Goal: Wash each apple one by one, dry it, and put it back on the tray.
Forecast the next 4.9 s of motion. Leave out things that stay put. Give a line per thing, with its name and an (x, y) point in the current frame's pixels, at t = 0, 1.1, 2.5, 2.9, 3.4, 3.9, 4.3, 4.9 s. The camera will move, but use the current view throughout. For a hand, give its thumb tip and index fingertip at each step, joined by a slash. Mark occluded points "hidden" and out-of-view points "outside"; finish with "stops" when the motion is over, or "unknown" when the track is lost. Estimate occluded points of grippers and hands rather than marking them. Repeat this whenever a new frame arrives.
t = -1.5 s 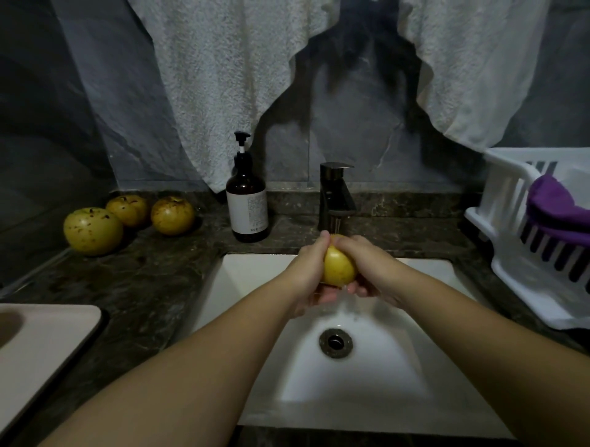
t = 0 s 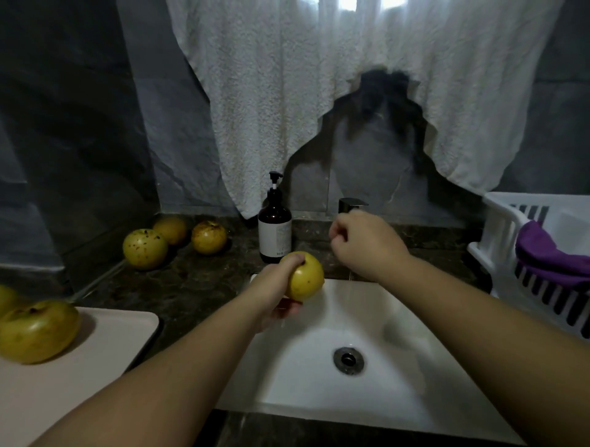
smooth yellow apple: (302, 276) (275, 254) (294, 241) stops
left hand: (302, 254)/(297, 267) (266, 232)/(274, 252) (281, 222)/(289, 238) stops
right hand: (333, 234)/(329, 235) (290, 190)/(289, 207) (273, 181)/(269, 184) (274, 183)/(271, 186) (273, 182)/(272, 183) stops

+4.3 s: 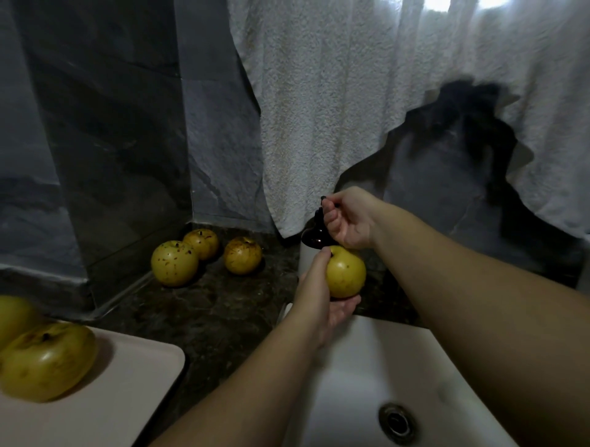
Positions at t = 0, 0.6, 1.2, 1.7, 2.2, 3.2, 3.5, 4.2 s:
smooth yellow apple: (343, 272) (343, 272) (341, 271) (341, 272) (340, 270) (386, 343) (397, 342) (402, 337)
left hand: (331, 248)/(332, 265) (332, 249)/(332, 266) (329, 248)/(329, 263) (330, 248)/(331, 266) (329, 248)/(331, 266) (386, 304)/(398, 345) (394, 311)/(414, 344) (385, 294)/(396, 327)
right hand: (323, 202)/(325, 204) (324, 201)/(323, 199) (324, 200)/(323, 198) (325, 200)/(323, 198) (326, 203)/(324, 201) (386, 301)/(372, 293) (388, 320)/(378, 307) (422, 297)/(410, 310)

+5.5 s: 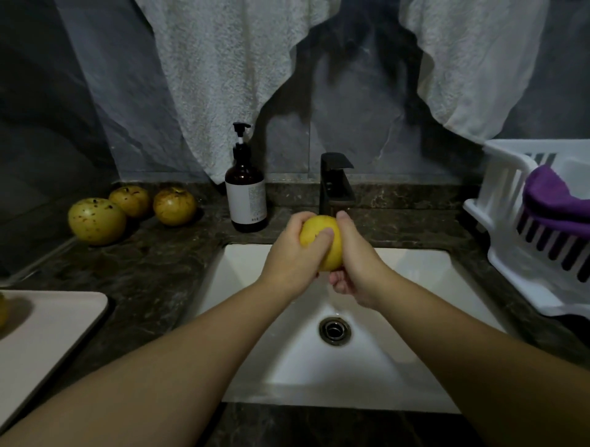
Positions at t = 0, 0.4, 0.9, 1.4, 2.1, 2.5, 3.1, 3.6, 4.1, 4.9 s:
smooth yellow apple: (322, 242) (328, 248) (323, 253) (326, 251) (323, 258) (324, 259) (314, 255) (315, 255) (325, 254) (326, 254)
left hand: (325, 226)/(322, 223) (318, 218)/(326, 240) (322, 223)/(322, 233) (317, 219)/(323, 236) (325, 233)/(339, 256) (325, 232)/(336, 251) (309, 227)/(325, 244) (309, 218)/(334, 248) (306, 222)/(321, 237) (309, 225)/(319, 239)
right hand: (337, 212)/(324, 232) (325, 219)/(324, 224) (334, 217)/(324, 230) (333, 214)/(327, 227) (326, 234)/(320, 224) (328, 239)/(320, 226) (312, 262)/(314, 231) (302, 282)/(308, 216) (314, 234)/(324, 226) (321, 233)/(322, 229)

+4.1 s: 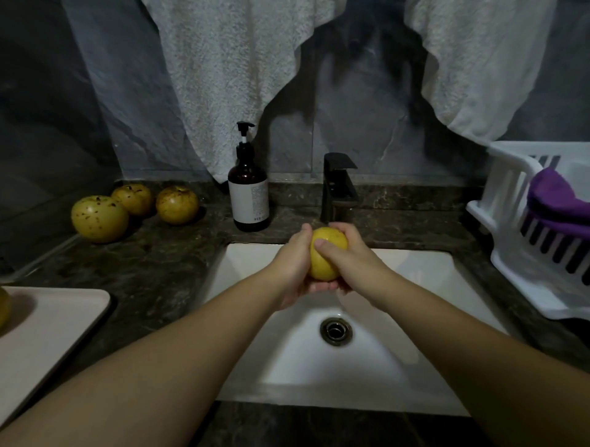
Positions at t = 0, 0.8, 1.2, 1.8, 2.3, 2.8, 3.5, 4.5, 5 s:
smooth yellow apple: (327, 254) (328, 255) (329, 256) (330, 252) (328, 255) (331, 253) (326, 249) (338, 241) (341, 245)
left hand: (309, 222)/(324, 237) (312, 225)/(322, 239) (324, 226)/(337, 250) (329, 216)/(329, 226) (329, 222)/(324, 231) (351, 242)/(337, 227) (337, 237)/(321, 236) (336, 216)/(346, 228) (342, 219)/(339, 237)
right hand: (317, 234)/(326, 226) (324, 233)/(325, 229) (330, 222)/(329, 230) (339, 214)/(332, 243) (335, 220)/(327, 241) (343, 220)/(329, 252) (347, 178)/(344, 173) (353, 206)/(351, 232) (345, 211)/(342, 230)

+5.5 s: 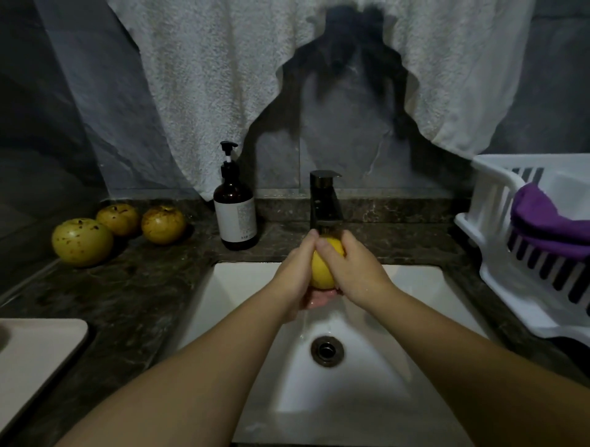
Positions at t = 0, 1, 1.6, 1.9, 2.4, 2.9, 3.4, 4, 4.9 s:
left hand: (319, 232)/(328, 252) (322, 232)/(326, 249) (327, 231)/(326, 245) (327, 232)/(325, 241) (321, 231)/(326, 250) (323, 232)/(326, 251) (322, 232)/(326, 253) (319, 232)/(327, 256) (317, 236)/(332, 274)
right hand: (321, 233)/(325, 244) (331, 226)/(329, 243) (334, 226)/(328, 241) (335, 226)/(327, 246) (330, 226)/(326, 246) (328, 228)/(325, 248) (328, 229)/(324, 247) (324, 232)/(324, 247) (310, 250)/(324, 239)

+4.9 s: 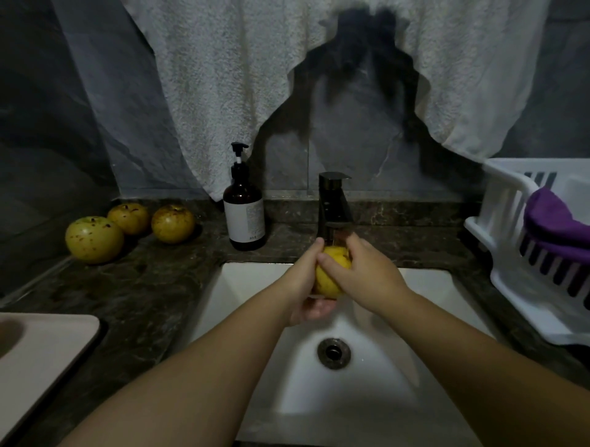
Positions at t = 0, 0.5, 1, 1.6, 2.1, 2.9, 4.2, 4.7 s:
left hand: (326, 237)/(340, 276) (325, 241)/(339, 261) (329, 241)/(340, 257) (328, 234)/(338, 255) (328, 233)/(336, 250) (314, 231)/(328, 255) (326, 232)/(318, 250) (327, 232)/(335, 249)
right hand: (319, 251)/(332, 240) (327, 270)/(326, 240) (330, 271)/(336, 247) (321, 282)/(330, 236) (331, 240)/(334, 237) (328, 245)/(332, 249) (334, 235)/(329, 265) (337, 234)/(335, 242)

